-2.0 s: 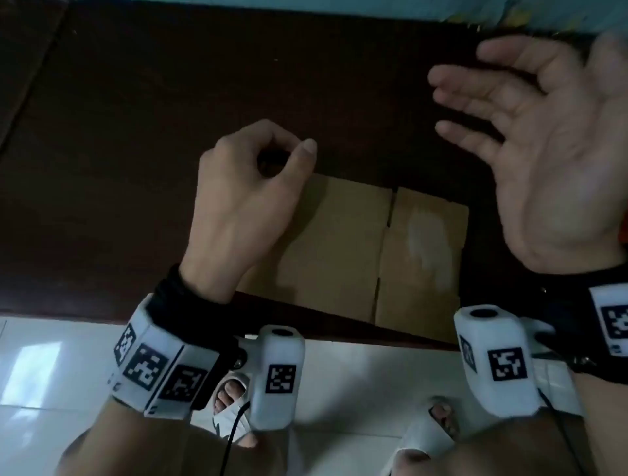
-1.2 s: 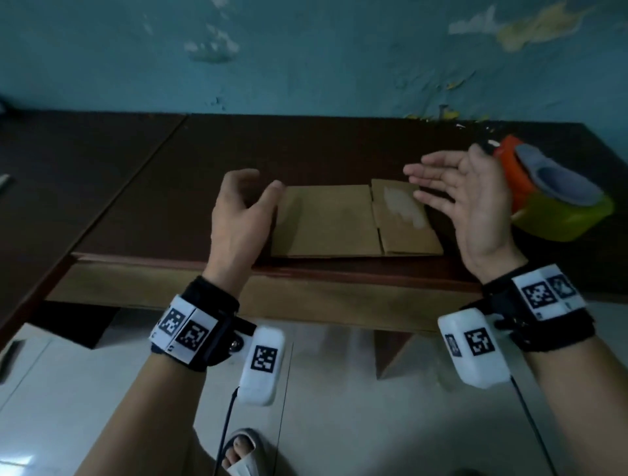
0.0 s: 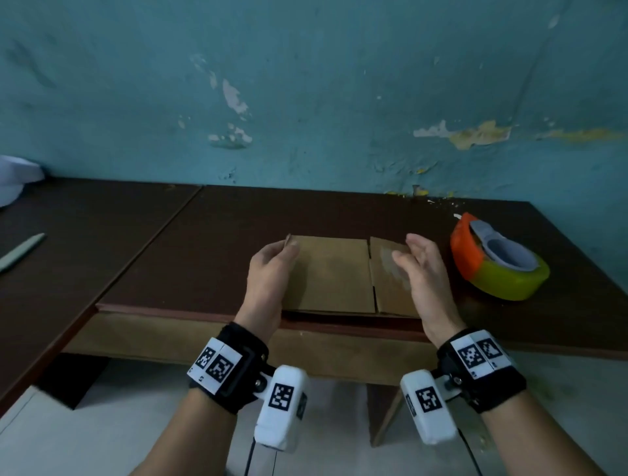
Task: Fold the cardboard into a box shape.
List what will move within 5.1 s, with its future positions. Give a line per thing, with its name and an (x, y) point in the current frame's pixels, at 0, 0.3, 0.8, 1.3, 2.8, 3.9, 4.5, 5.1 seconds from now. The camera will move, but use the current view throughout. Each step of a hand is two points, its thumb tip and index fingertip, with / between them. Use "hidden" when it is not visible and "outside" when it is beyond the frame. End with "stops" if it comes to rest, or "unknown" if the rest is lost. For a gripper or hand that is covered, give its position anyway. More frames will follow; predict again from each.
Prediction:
small brown cardboard box: (348, 276) (350, 258) (361, 251) (361, 256) (357, 258) stops
left hand: (294, 241)/(292, 242) (290, 222)/(298, 219) (309, 220)/(319, 214) (306, 219)/(323, 207) (320, 231)/(332, 220) (320, 249)/(332, 220) (322, 251)/(333, 220) (317, 246)/(332, 222)
right hand: (395, 250)/(407, 231) (406, 233)/(414, 214) (412, 227)/(418, 197) (406, 238)/(403, 207) (405, 233)/(391, 211) (412, 234)/(392, 213) (413, 234)/(387, 216) (414, 232)/(374, 226)

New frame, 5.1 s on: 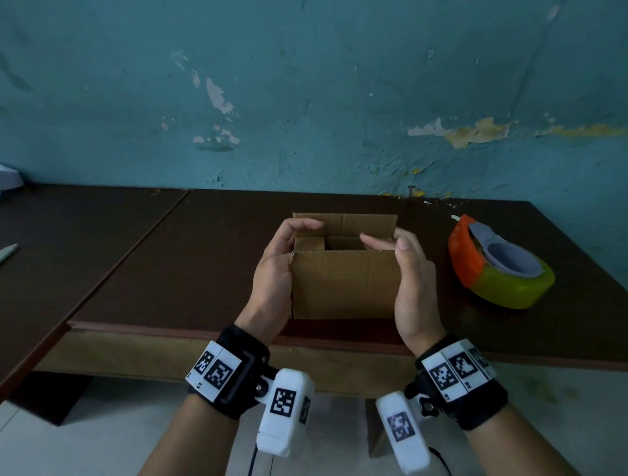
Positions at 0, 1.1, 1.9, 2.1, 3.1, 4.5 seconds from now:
left hand: (304, 256)/(320, 229) (315, 242)/(289, 219) (313, 248)/(305, 218) (312, 246)/(305, 216) (314, 247)/(302, 238) (304, 251)/(311, 242)
right hand: (409, 239)/(365, 232) (398, 248)/(387, 235) (387, 251)/(404, 206) (385, 252)/(393, 208) (383, 249)/(381, 246) (387, 245)/(393, 228)

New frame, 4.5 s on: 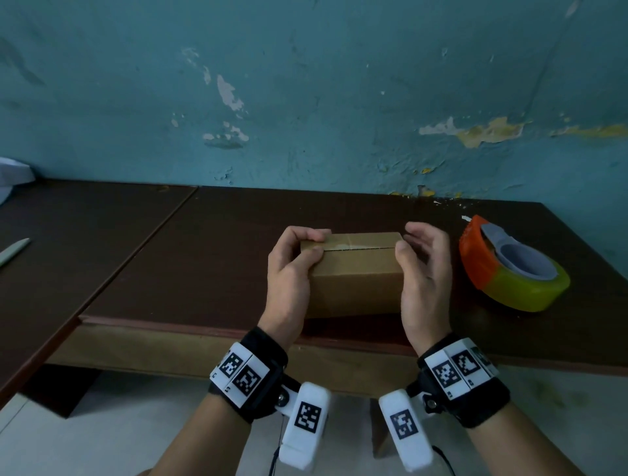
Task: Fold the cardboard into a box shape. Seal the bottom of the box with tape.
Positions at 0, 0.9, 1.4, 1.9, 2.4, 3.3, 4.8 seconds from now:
small brown cardboard box: (355, 274) (341, 276) (347, 276) (340, 277) (347, 268) (347, 275) (376, 277)
orange tape dispenser with yellowish tape roll: (513, 265) (513, 265) (513, 265) (513, 265) (513, 265) (513, 265) (501, 230)
left hand: (316, 249)/(323, 240) (338, 254)/(326, 241) (341, 266)/(340, 215) (342, 250)/(325, 213) (321, 227)/(327, 221) (320, 242)/(315, 227) (350, 241)/(348, 229)
right hand: (399, 244)/(406, 227) (368, 248)/(379, 232) (356, 256)/(363, 222) (357, 261)/(353, 250) (357, 277)/(362, 253) (379, 254)/(365, 249) (531, 202)/(517, 215)

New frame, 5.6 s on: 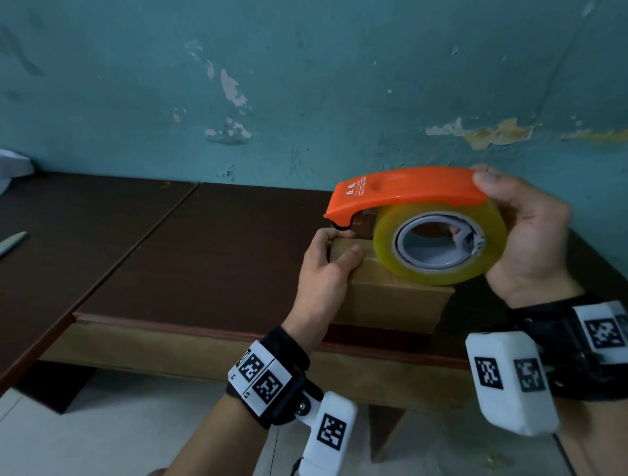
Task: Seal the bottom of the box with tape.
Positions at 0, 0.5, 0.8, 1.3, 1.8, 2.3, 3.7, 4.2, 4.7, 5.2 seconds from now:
orange tape dispenser with yellowish tape roll: (428, 225) (417, 224) (418, 224) (398, 222) (395, 222) (392, 221) (385, 223) (380, 221) (388, 221) (386, 221)
left hand: (359, 245)/(355, 238) (315, 216)/(357, 224) (337, 228)/(352, 225) (323, 250)/(330, 252) (319, 255)/(326, 255) (305, 264)/(311, 267) (294, 248)/(299, 253) (284, 256)/(277, 267) (282, 258)/(273, 271) (309, 270)/(300, 280)
right hand: (479, 178)/(471, 194) (461, 171)/(427, 186) (468, 174)/(430, 186) (401, 244)/(411, 206) (407, 245)/(409, 210) (409, 244)/(406, 219) (396, 243)/(397, 211) (392, 242)/(397, 219) (405, 236)/(404, 216) (405, 234)/(406, 215)

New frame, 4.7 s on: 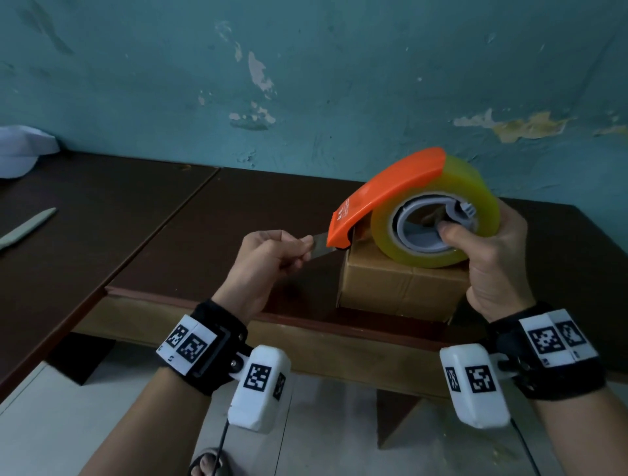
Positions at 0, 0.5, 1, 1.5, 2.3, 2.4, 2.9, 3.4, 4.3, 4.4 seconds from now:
left hand: (310, 243)/(302, 255) (335, 256)/(327, 266) (341, 254)/(326, 262) (329, 265)/(329, 263) (335, 251)/(338, 250) (336, 254)/(338, 248) (295, 213)/(345, 209) (352, 223)/(354, 215) (401, 261)/(377, 220) (399, 259)/(372, 218)

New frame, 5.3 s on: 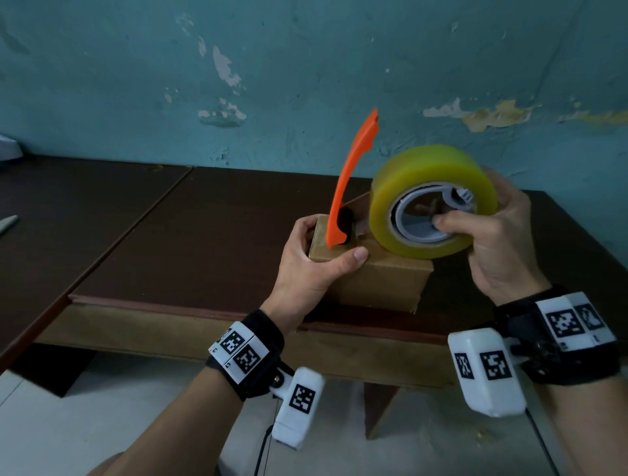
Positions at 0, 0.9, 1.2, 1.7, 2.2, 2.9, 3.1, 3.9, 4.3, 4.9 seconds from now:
orange tape dispenser with yellowish tape roll: (420, 198) (418, 198) (418, 198) (416, 197) (417, 197) (414, 197) (417, 196) (437, 195) (442, 195) (448, 198)
left hand: (360, 254)/(335, 223) (362, 253)/(324, 213) (362, 254)/(325, 229) (356, 253)/(315, 238) (356, 254)/(324, 228) (367, 248)/(336, 216) (363, 247)/(335, 216) (358, 252)/(328, 216) (356, 253)/(327, 216) (357, 253)/(328, 209)
right hand: (434, 221)/(441, 187) (434, 218)/(435, 187) (434, 222)/(434, 190) (431, 223)/(433, 194) (431, 223)/(433, 193) (416, 216)/(423, 191) (424, 213)/(426, 190) (448, 215)/(449, 189) (452, 214)/(456, 190) (454, 219)/(460, 193)

